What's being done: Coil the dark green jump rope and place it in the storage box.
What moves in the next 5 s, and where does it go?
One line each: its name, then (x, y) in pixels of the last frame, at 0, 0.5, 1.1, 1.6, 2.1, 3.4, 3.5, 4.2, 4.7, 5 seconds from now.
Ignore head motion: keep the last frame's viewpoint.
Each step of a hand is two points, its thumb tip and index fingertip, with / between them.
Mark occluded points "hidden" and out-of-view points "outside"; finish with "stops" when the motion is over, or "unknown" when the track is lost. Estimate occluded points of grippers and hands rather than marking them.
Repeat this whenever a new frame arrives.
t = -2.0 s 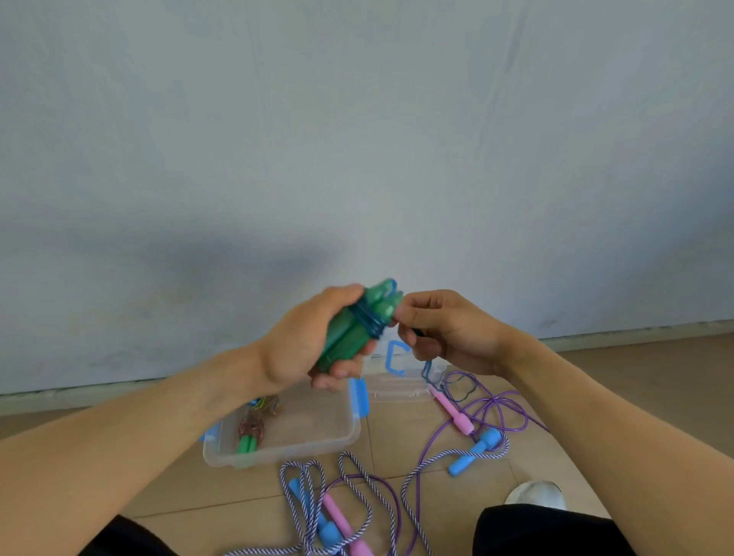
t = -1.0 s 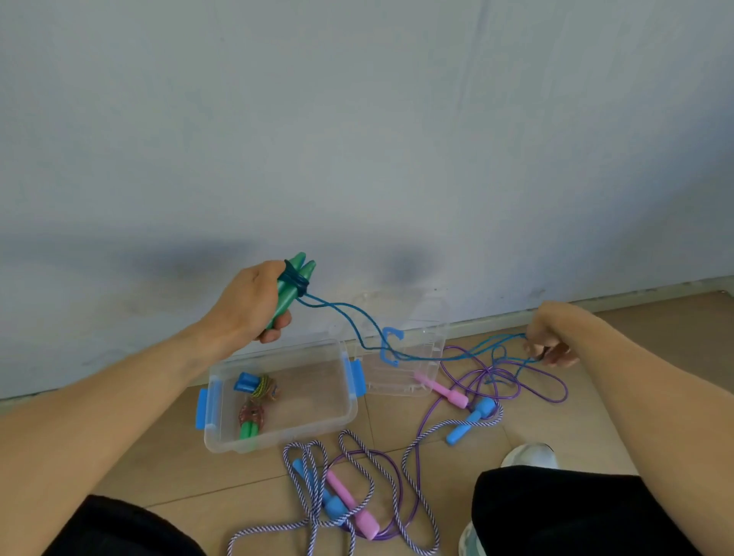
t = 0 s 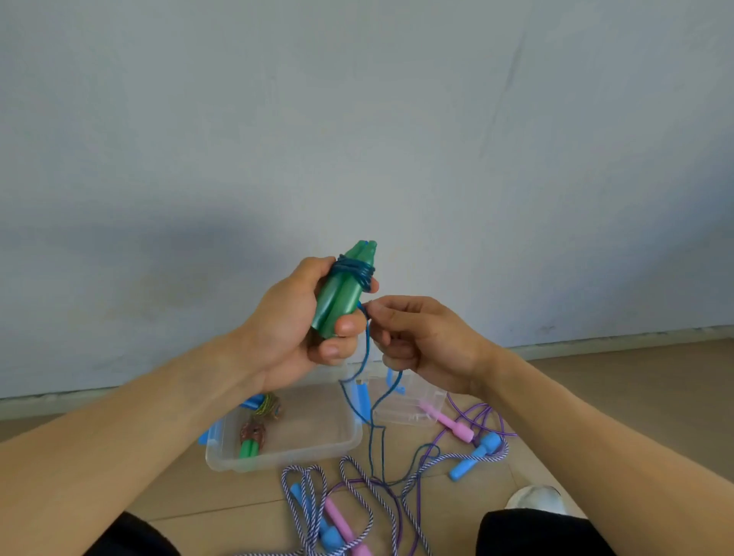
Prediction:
dark green jump rope: (347, 283) (355, 296) (350, 313) (379, 302) (368, 331) (386, 315) (388, 315) (367, 329) (361, 322) (333, 320)
left hand: (340, 265)/(376, 293) (346, 265)/(390, 310) (351, 279)/(354, 317) (385, 305)/(362, 317) (383, 342)/(384, 332) (373, 378)/(378, 321) (387, 365)/(389, 308) (374, 324)/(382, 333) (369, 321)/(362, 327) (335, 329)/(322, 323)
right hand: (369, 312)/(362, 327) (361, 310)/(365, 332) (359, 329)/(343, 350) (379, 294)/(381, 332) (373, 300)/(370, 353) (365, 318)/(375, 365) (378, 312)/(375, 356) (385, 318)/(368, 356) (378, 334)/(379, 364) (382, 378)/(382, 388)

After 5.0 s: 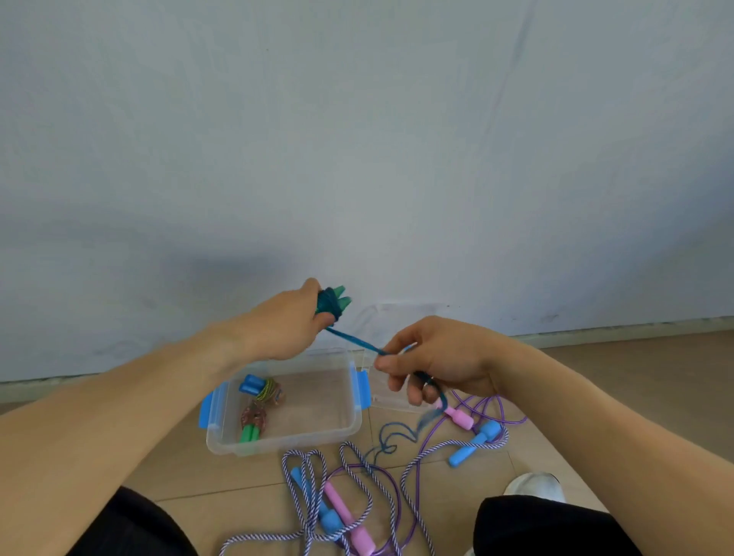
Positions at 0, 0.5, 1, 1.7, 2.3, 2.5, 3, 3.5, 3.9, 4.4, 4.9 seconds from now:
dark green jump rope: (330, 305) (403, 410) (366, 295) (348, 297) (347, 298) (367, 315) (383, 388) (361, 306) (355, 314) (357, 336) (390, 366)
left hand: (333, 315)/(320, 309) (411, 371)/(384, 396) (351, 286)/(387, 303) (338, 266)/(350, 307) (347, 279)/(333, 298) (371, 306)/(358, 326) (403, 397)/(378, 404) (366, 275)/(379, 325) (352, 285)/(360, 319) (359, 305)/(346, 339) (410, 309)/(391, 360)
right hand: (379, 364)/(380, 374) (398, 333)/(413, 359) (389, 302)/(412, 354) (369, 317)/(364, 332) (371, 305)/(359, 331) (372, 308)/(377, 332) (375, 367)/(402, 377) (395, 303)/(387, 326) (378, 326)/(372, 346) (384, 368)/(404, 388) (395, 342)/(418, 328)

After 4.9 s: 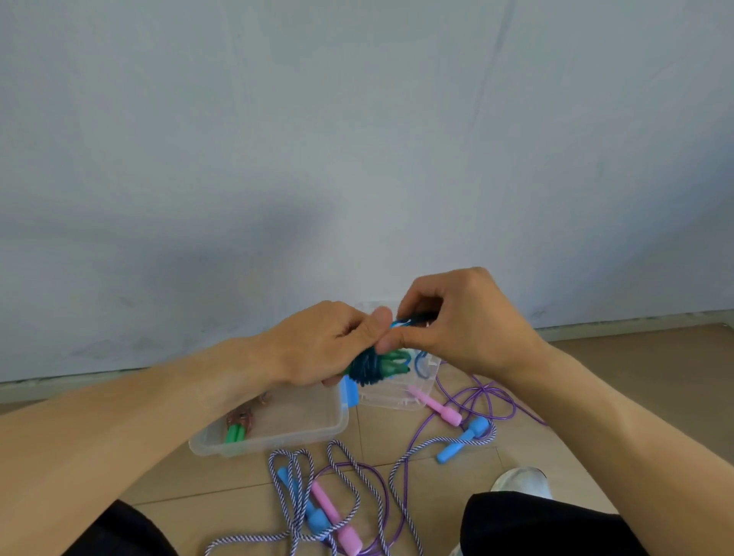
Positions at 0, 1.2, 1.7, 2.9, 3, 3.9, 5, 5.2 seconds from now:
dark green jump rope: (369, 365) (330, 305) (347, 336) (347, 315) (342, 309) (337, 281) (391, 280) (379, 291)
left hand: (389, 306)/(372, 359) (340, 276)/(336, 316) (365, 300)/(342, 345) (355, 281)/(371, 333) (349, 277)/(362, 328) (361, 276)/(346, 261) (386, 316)/(394, 233) (394, 314)/(364, 249)
right hand: (374, 340)/(399, 325) (348, 324)/(353, 360) (350, 360)/(383, 378) (374, 298)/(362, 305) (371, 305)/(356, 300) (364, 311)/(358, 333) (417, 253)/(423, 299) (407, 269)/(432, 301)

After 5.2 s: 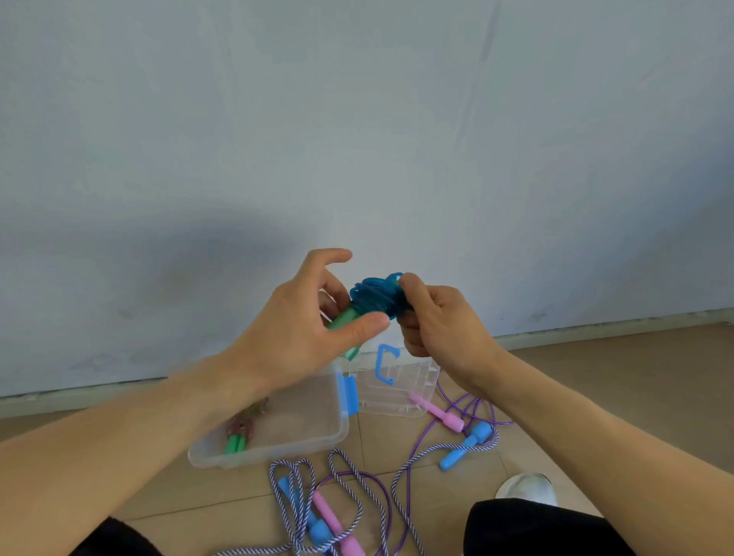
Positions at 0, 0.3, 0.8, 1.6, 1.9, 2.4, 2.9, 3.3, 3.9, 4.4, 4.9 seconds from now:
dark green jump rope: (373, 298) (342, 312) (322, 307) (337, 294) (331, 285) (337, 301) (350, 306) (345, 313) (334, 299) (327, 323) (332, 327)
left hand: (387, 322)/(357, 257) (361, 323)/(390, 306) (341, 273)/(364, 289) (345, 262)/(343, 278) (330, 267)/(325, 272) (362, 296)/(355, 293) (378, 310)/(379, 297) (370, 315)/(363, 309) (336, 270)/(355, 286) (334, 288)/(348, 290) (336, 288)/(352, 301)
right hand: (401, 276)/(425, 308) (374, 283)/(379, 337) (369, 290)/(360, 324) (377, 278)/(369, 279) (360, 311)/(350, 282) (364, 326)/(377, 324) (379, 317)/(391, 315) (383, 327)/(380, 320) (372, 280)/(375, 282) (351, 296)/(355, 287) (350, 299)/(350, 295)

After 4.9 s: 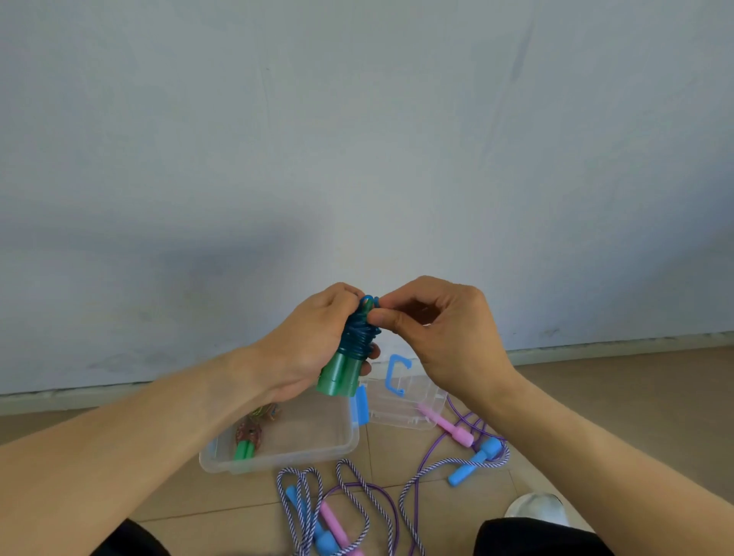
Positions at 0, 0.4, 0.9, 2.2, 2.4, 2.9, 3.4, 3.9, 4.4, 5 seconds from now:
dark green jump rope: (356, 339) (347, 331) (349, 337) (357, 354) (357, 356) (346, 352) (337, 320) (333, 346) (325, 389) (329, 384)
left hand: (359, 300)/(374, 313) (365, 297)/(377, 303) (372, 307)/(388, 313) (394, 336)/(385, 321) (391, 340)/(387, 323) (387, 341)/(379, 319) (365, 330)/(363, 308) (355, 365)/(351, 330) (363, 386)/(371, 372) (374, 369)/(373, 367)
right hand: (375, 313)/(376, 309) (381, 304)/(368, 294) (383, 312)/(406, 303) (386, 327)/(386, 319) (390, 333)/(388, 333) (390, 320)/(413, 337) (363, 324)/(382, 312) (354, 347)/(352, 351) (356, 346)/(361, 350) (372, 325)/(367, 337)

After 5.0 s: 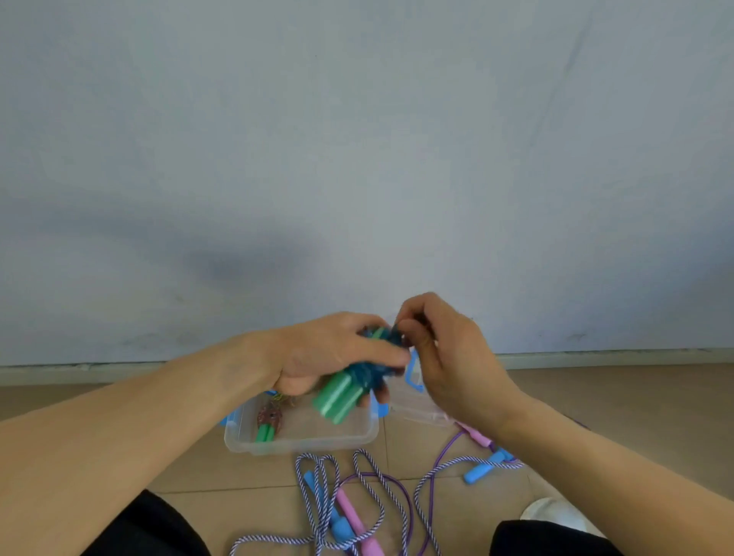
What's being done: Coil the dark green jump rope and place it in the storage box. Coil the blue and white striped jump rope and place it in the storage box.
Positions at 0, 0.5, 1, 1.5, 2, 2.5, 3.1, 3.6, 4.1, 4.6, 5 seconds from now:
dark green jump rope: (362, 374) (362, 379) (382, 364) (375, 346) (366, 368) (379, 370) (402, 363) (323, 363) (300, 400) (305, 425) (305, 425)
blue and white striped jump rope: (341, 506) (341, 506) (341, 506) (341, 506) (341, 506) (341, 506) (341, 506) (341, 506) (341, 506) (341, 506) (345, 527)
left hand: (409, 361)/(406, 359) (409, 373)/(412, 373) (428, 359)/(424, 371) (423, 332)/(416, 331) (396, 331)/(405, 346) (409, 327)/(384, 344) (413, 319)/(409, 370) (329, 388)/(314, 324) (247, 460)/(246, 476) (296, 496)/(286, 494) (346, 535)/(328, 541)
right hand: (407, 318)/(402, 330) (398, 370)/(401, 363) (431, 337)/(427, 331) (422, 302)/(427, 310) (406, 310)/(413, 320) (410, 315)/(414, 328) (434, 300)/(436, 312) (340, 332)/(345, 337) (301, 393)/(304, 393) (315, 387)/(320, 397) (437, 500)/(441, 507)

